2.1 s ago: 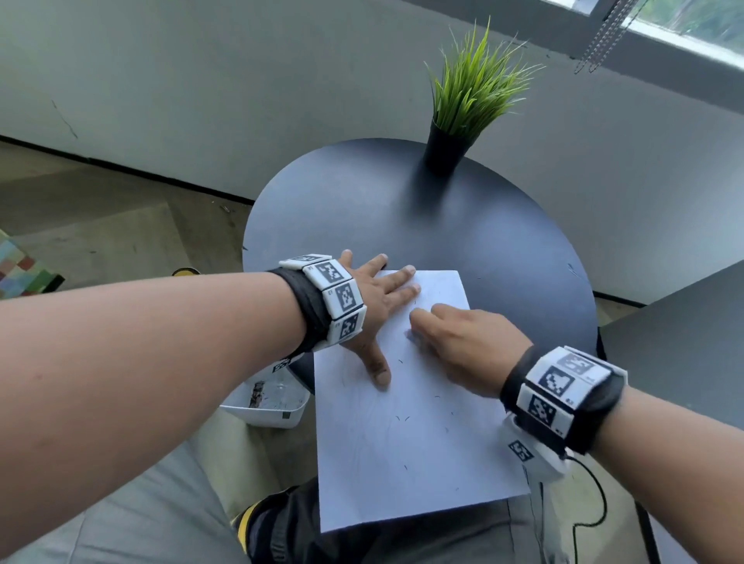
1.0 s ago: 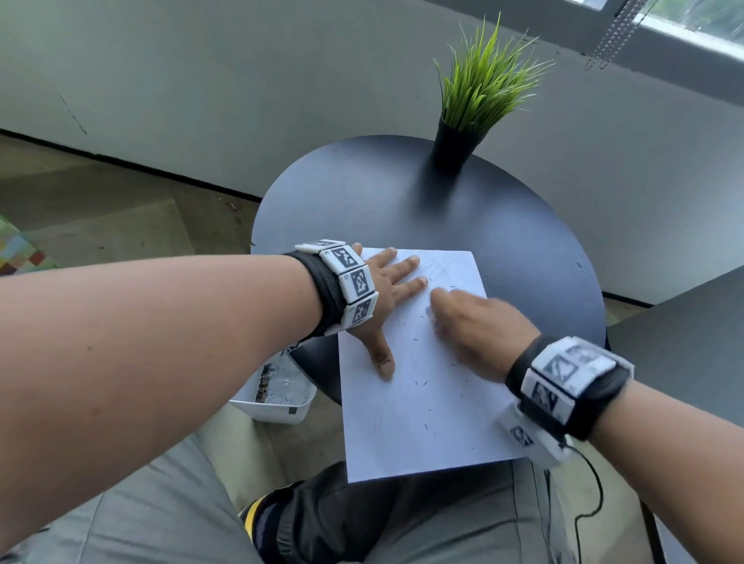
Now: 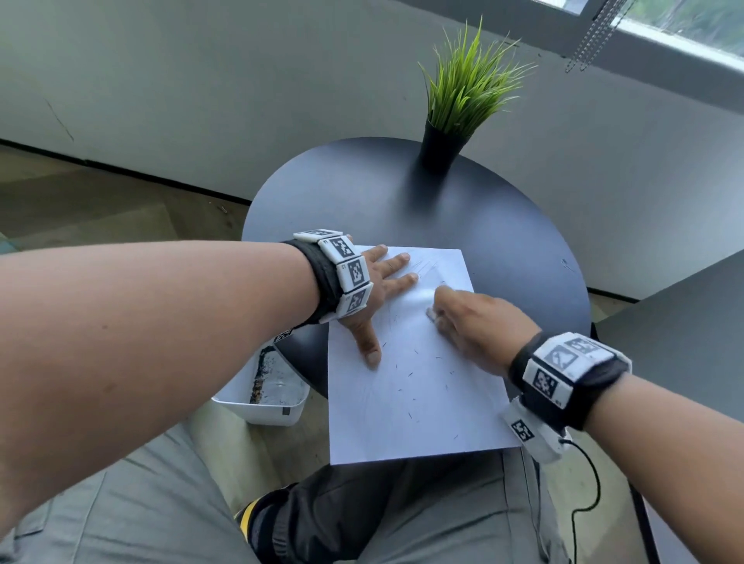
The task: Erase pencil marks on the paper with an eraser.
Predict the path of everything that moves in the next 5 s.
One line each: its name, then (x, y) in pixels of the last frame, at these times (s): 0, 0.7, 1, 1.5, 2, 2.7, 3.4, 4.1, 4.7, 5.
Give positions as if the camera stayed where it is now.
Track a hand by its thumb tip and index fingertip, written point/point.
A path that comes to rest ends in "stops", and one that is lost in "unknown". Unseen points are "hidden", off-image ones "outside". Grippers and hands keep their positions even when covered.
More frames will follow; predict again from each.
white sheet of paper: (413, 349) (410, 328) (411, 326) (410, 326) (410, 325) (410, 324) (423, 305) stops
small white eraser: (431, 314) (413, 326) (397, 356) (399, 335) (401, 316) (412, 345) (439, 319) (406, 314) (400, 317) (398, 334)
left hand: (381, 364)/(413, 268) (363, 379)/(404, 278) (361, 377)/(404, 276) (361, 377)/(404, 277) (361, 376)/(403, 275) (364, 377)/(403, 276) (374, 379)/(394, 289) (373, 393)/(394, 284) stops
right hand: (436, 315)/(450, 317) (414, 328)/(427, 327) (397, 360)/(406, 357) (396, 346)/(395, 337) (403, 316)/(413, 318) (414, 348)/(432, 350) (443, 316)/(456, 317) (404, 310)/(425, 315) (398, 314)/(417, 316) (397, 329)/(416, 332)

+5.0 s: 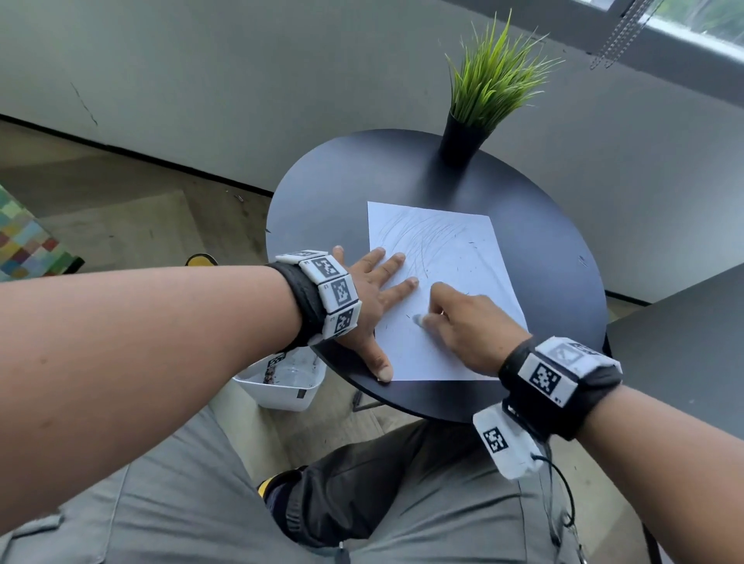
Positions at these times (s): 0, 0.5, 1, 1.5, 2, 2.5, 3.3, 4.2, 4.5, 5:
white sheet of paper: (441, 291) (444, 291) (445, 291) (444, 294) (442, 296) (443, 296) (443, 312) stops
small white eraser: (418, 320) (399, 369) (417, 343) (438, 331) (441, 330) (416, 370) (426, 308) (392, 336) (394, 333) (420, 314)
left hand: (391, 377)/(412, 273) (393, 377)/(413, 273) (390, 378)/(412, 274) (380, 373)/(414, 273) (401, 376)/(426, 283) (401, 375)/(426, 280) (404, 377)/(397, 286) stops
right hand: (417, 315)/(436, 319) (402, 362)/(420, 361) (419, 339)/(434, 340) (437, 331)/(453, 333) (438, 324)/(456, 327) (418, 367)/(434, 364) (423, 305)/(433, 309) (393, 335)/(402, 330) (397, 333)/(407, 330) (418, 313)/(432, 313)

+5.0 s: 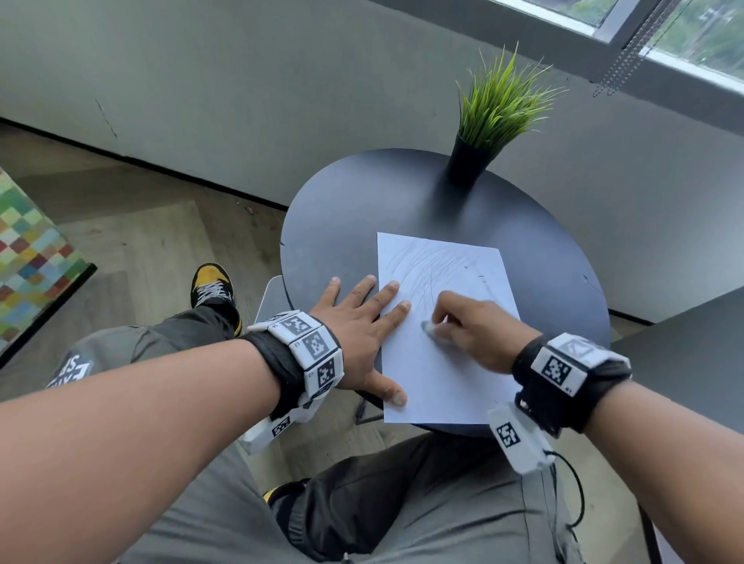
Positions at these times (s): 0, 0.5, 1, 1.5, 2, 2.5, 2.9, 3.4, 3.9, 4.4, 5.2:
white sheet of paper: (451, 328) (453, 334) (454, 353) (453, 350) (452, 351) stops
small white eraser: (428, 328) (455, 318) (419, 294) (410, 303) (385, 362) (401, 327) (397, 328) (419, 299) (422, 291) (383, 344) (422, 311)
left hand: (409, 397)/(405, 297) (405, 400)/(405, 306) (396, 399)/(397, 294) (396, 396)/(395, 291) (396, 400)/(394, 291) (395, 402)/(395, 293) (395, 402)/(395, 292) (399, 398)/(397, 292) (405, 391)/(395, 287) (404, 392)/(394, 287) (405, 393)/(403, 288)
right hand: (426, 327)/(439, 327) (453, 315)/(464, 319) (416, 292)/(427, 292) (410, 304)/(420, 304) (386, 361)/(386, 355) (405, 326)/(413, 326) (399, 326)/(405, 326) (417, 296)/(429, 297) (421, 287)/(432, 289) (390, 346)/(393, 338) (421, 309)/(432, 310)

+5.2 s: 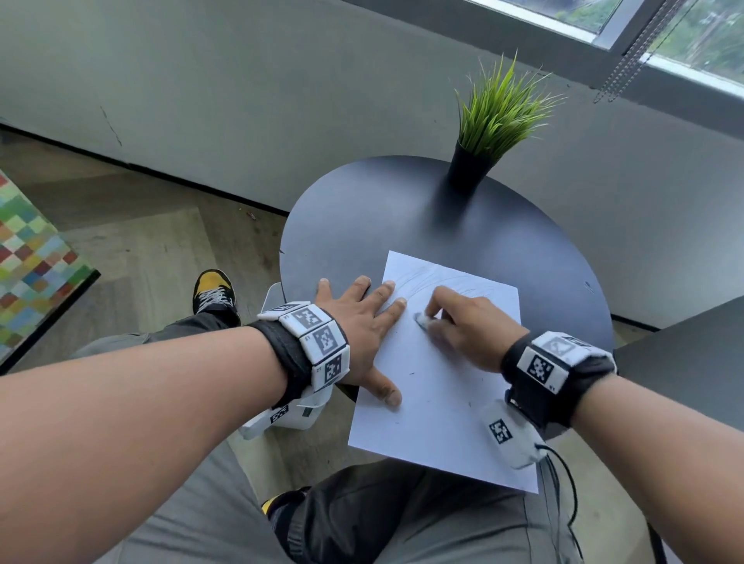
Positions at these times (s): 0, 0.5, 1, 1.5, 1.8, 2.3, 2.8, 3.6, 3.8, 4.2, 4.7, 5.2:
white sheet of paper: (448, 364) (446, 365) (447, 366) (446, 366) (442, 372) (443, 375) (438, 376) (443, 375) (441, 376) (444, 376) (442, 379) (449, 387)
small white eraser: (421, 320) (392, 353) (427, 326) (447, 316) (413, 351) (435, 332) (403, 352) (434, 310) (394, 358) (427, 321) (398, 364) (476, 306)
left hand: (403, 403)/(401, 296) (402, 404)/(404, 299) (402, 406)/(409, 300) (425, 380)/(405, 307) (411, 393)/(418, 290) (411, 400)/(415, 293) (412, 402)/(411, 294) (415, 401)/(412, 292) (413, 400)/(411, 292) (415, 401)/(412, 292) (414, 401)/(412, 293) (422, 397)/(410, 309)
right hand: (419, 318)/(430, 319) (395, 359)/(404, 356) (425, 324)/(437, 327) (445, 312)/(458, 317) (415, 354)/(431, 353) (437, 330)/(455, 336) (417, 359)/(423, 355) (435, 308)/(452, 312) (409, 373)/(412, 362) (429, 323)/(445, 325) (414, 376)/(420, 367) (479, 300)/(489, 306)

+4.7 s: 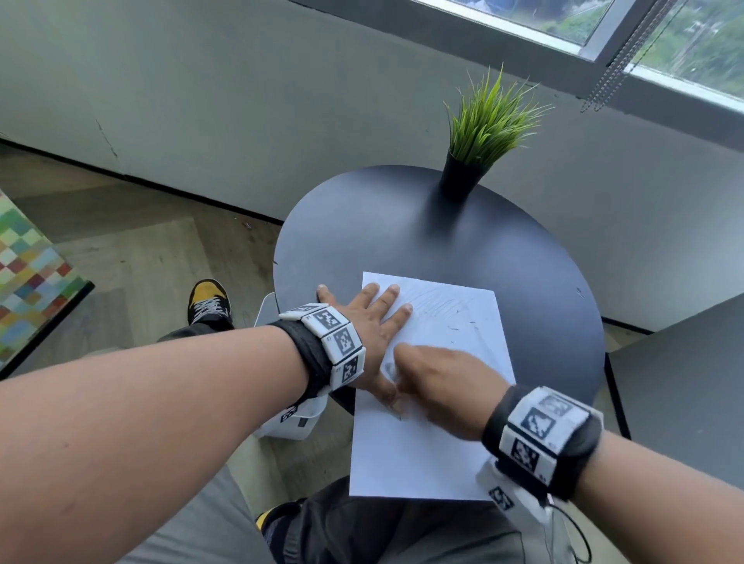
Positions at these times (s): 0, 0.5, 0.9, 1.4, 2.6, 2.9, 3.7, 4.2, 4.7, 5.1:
white sheet of paper: (437, 386) (444, 394) (455, 404) (444, 404) stops
small white eraser: (393, 372) (470, 312) (456, 320) (427, 347) (433, 316) (438, 310) (422, 339) (453, 303) (437, 335) (434, 336)
left hand: (409, 409)/(407, 301) (417, 404)/(405, 316) (427, 378)/(414, 305) (413, 393)/(421, 295) stops
right hand: (409, 383)/(415, 375) (473, 306)/(482, 312) (456, 322)/(461, 319) (436, 357)/(442, 350) (453, 326)/(439, 315) (449, 318)/(451, 320) (429, 339)/(432, 341) (460, 305)/(470, 310) (444, 335)/(458, 340) (441, 333)/(455, 340)

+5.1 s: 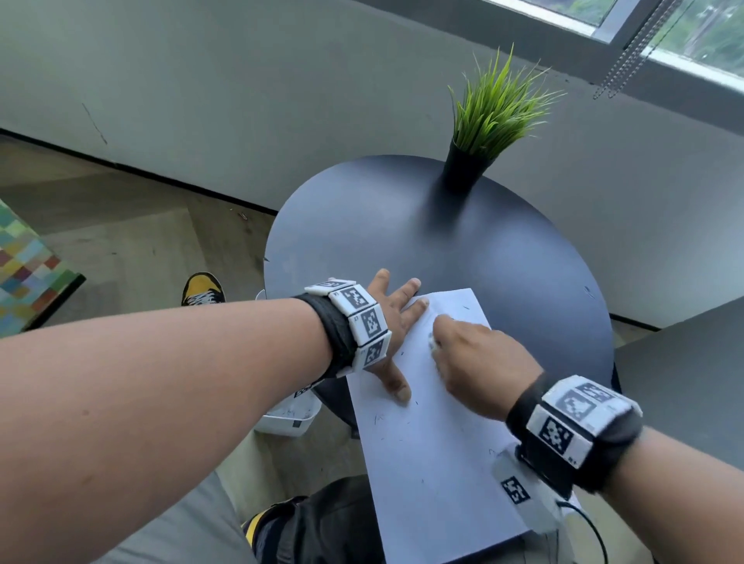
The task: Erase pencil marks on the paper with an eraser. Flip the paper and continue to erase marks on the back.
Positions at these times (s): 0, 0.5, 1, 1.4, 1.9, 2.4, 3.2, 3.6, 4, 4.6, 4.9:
white sheet of paper: (446, 413) (445, 415) (446, 416) (446, 415) (446, 414) (446, 417) (443, 413) (403, 417) (386, 343) (450, 265) (405, 287)
small white eraser: (432, 343) (444, 314) (431, 318) (433, 313) (436, 307) (438, 307) (494, 302) (525, 329) stops
left hand: (409, 401)/(423, 296) (411, 399)/(423, 296) (409, 401)/(424, 295) (409, 401)/(424, 296) (410, 400)/(425, 296) (412, 403)/(425, 297) (406, 394)/(416, 309) (324, 380)/(274, 404) (331, 311)/(320, 319) (368, 253)/(369, 262) (331, 275)/(326, 279)
right hand: (441, 338)/(455, 346) (450, 315)/(461, 322) (439, 322)/(442, 322) (431, 344)/(426, 332) (446, 312)/(450, 311) (448, 308)/(456, 311) (498, 301)/(508, 305) (462, 379)/(472, 353) (464, 328)/(492, 289) (550, 282)/(560, 289) (534, 279)/(531, 279)

